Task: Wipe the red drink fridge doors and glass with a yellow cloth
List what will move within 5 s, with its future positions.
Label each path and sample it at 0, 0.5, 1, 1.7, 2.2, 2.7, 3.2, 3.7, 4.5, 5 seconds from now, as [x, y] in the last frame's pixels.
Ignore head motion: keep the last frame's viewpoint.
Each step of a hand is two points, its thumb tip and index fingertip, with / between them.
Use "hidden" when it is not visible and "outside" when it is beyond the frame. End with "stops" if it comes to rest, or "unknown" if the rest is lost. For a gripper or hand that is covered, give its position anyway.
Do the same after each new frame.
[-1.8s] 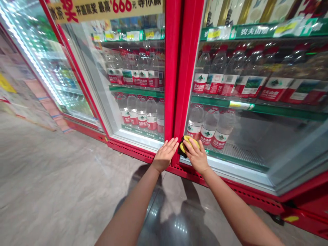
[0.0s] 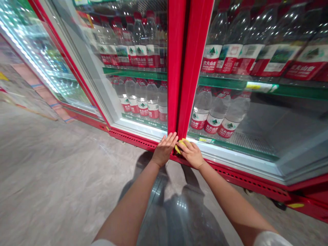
yellow and black cloth: [181, 146] [185, 145] [185, 151] [215, 146] [234, 150] [247, 160] [250, 160] [256, 162] [280, 172] [235, 153]
left hand: [171, 147]/[178, 138] [176, 149]/[185, 141] [175, 150]/[184, 140] [183, 147]/[195, 139] [198, 148]/[213, 142] [209, 150]/[226, 146] [222, 157]/[240, 154] [226, 161]/[243, 160] [220, 158]/[237, 157] [201, 155]/[217, 152]
right hand: [181, 152]/[178, 149] [186, 152]/[183, 149] [187, 156]/[182, 152] [214, 153]/[207, 149] [235, 156]/[227, 150] [247, 165]/[237, 160] [252, 167]/[244, 159] [263, 169]/[257, 160] [273, 173]/[296, 171] [226, 154]/[239, 146]

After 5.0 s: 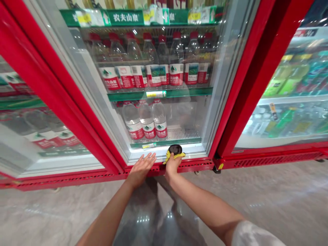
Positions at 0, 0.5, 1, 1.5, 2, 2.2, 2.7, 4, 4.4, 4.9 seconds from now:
yellow and black cloth: [175, 152] [152, 151] [123, 150] [112, 152] [119, 160] [125, 169] [102, 138] outside outside outside
left hand: [145, 168]/[158, 158] [119, 172]/[130, 160] [96, 170]/[101, 158] [97, 166]/[99, 154] [105, 175]/[115, 165] [111, 185]/[120, 174] [93, 160]/[92, 143] [14, 59]/outside outside outside

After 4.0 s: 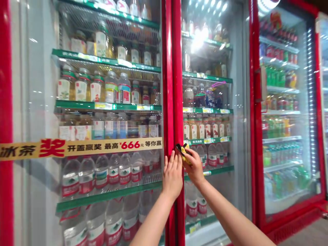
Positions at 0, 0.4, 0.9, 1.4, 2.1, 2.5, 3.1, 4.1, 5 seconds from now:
yellow and black cloth: [183, 152] [182, 126] [180, 125] [178, 129] [177, 148] [181, 143] [182, 135] [186, 188] [218, 219]
red-framed glass fridge door: [213, 120] [213, 120] [213, 120] [213, 120] [213, 120] [213, 120] [213, 120] [212, 127] [221, 135]
left hand: [177, 167]/[181, 151] [177, 142]/[180, 130] [175, 142]/[178, 132] [173, 147]/[175, 135] [175, 162]/[177, 149] [180, 160]/[180, 145] [181, 154]/[181, 137] [184, 160]/[187, 164] [207, 186]/[198, 152]
right hand: [184, 156]/[181, 151] [183, 132]/[179, 128] [181, 132]/[178, 128] [180, 135]/[181, 125] [179, 151]/[176, 141] [182, 146]/[180, 138] [182, 139]/[180, 133] [183, 181]/[183, 178] [207, 205]/[206, 199]

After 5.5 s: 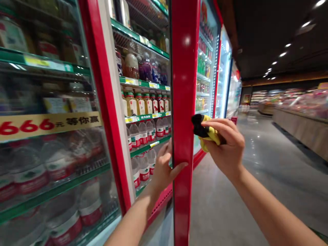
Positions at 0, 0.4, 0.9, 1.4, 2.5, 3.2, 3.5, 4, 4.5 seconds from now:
yellow and black cloth: [207, 132] [225, 119] [241, 92] [253, 40] [253, 167] [264, 156] [264, 181] [261, 190] [257, 213]
red-framed glass fridge door: [183, 116] [206, 100] [205, 84] [207, 81] [210, 95] [215, 103] [216, 104] [214, 112] [216, 118]
left hand: [188, 162]/[177, 138] [215, 160]/[201, 136] [221, 155]/[211, 136] [225, 155]/[216, 139] [232, 150]/[237, 135] [241, 150]/[250, 133] [243, 165]/[251, 150] [246, 178]/[250, 161] [244, 201]/[249, 181]
right hand: [202, 134]/[200, 127] [219, 120]/[215, 113] [237, 102]/[231, 93] [248, 51]/[241, 46] [252, 169]/[243, 163] [265, 160]/[256, 154] [264, 179]/[257, 172] [258, 190]/[256, 182] [256, 204]/[255, 198]

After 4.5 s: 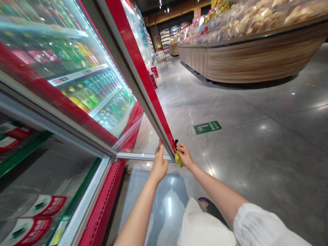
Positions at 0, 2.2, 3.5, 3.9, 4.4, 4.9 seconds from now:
yellow and black cloth: [178, 155] [173, 122] [164, 131] [166, 132] [163, 129] [159, 133]
red-framed glass fridge door: [90, 82] [115, 94] [124, 104] [124, 105] [124, 104] [122, 102]
left hand: [164, 160]/[161, 140] [152, 128]/[157, 120] [140, 138]/[145, 131] [143, 139]/[145, 131] [143, 138]/[145, 131] [142, 142]/[145, 135]
right hand: [175, 150]/[174, 145] [173, 119]/[179, 117] [162, 131]/[165, 128] [165, 130]/[171, 129] [161, 129]/[166, 127] [156, 135]/[160, 129]

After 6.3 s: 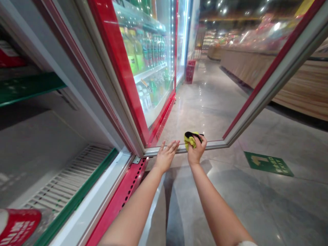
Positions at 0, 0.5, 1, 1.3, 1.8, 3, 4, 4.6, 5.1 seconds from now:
yellow and black cloth: [192, 139] [178, 145] [173, 145] [164, 140] [162, 139] [168, 137] [150, 129] [161, 128] [170, 129]
red-framed glass fridge door: [187, 75] [189, 77] [190, 79] [191, 81] [190, 80] [193, 78] [196, 79] [195, 76] [195, 69]
left hand: [169, 156]/[179, 146] [148, 165]/[154, 151] [147, 166]/[154, 153] [149, 168]/[157, 155] [145, 165]/[150, 152] [145, 164]/[152, 149] [151, 160]/[156, 148] [150, 159]/[156, 147] [145, 159]/[149, 144]
right hand: [193, 142]/[195, 136] [178, 146]/[178, 139] [173, 146]/[172, 141] [165, 142]/[163, 136] [163, 140]/[160, 136] [165, 140]/[160, 138] [145, 137]/[139, 135] [155, 135]/[149, 131] [162, 134]/[157, 132]

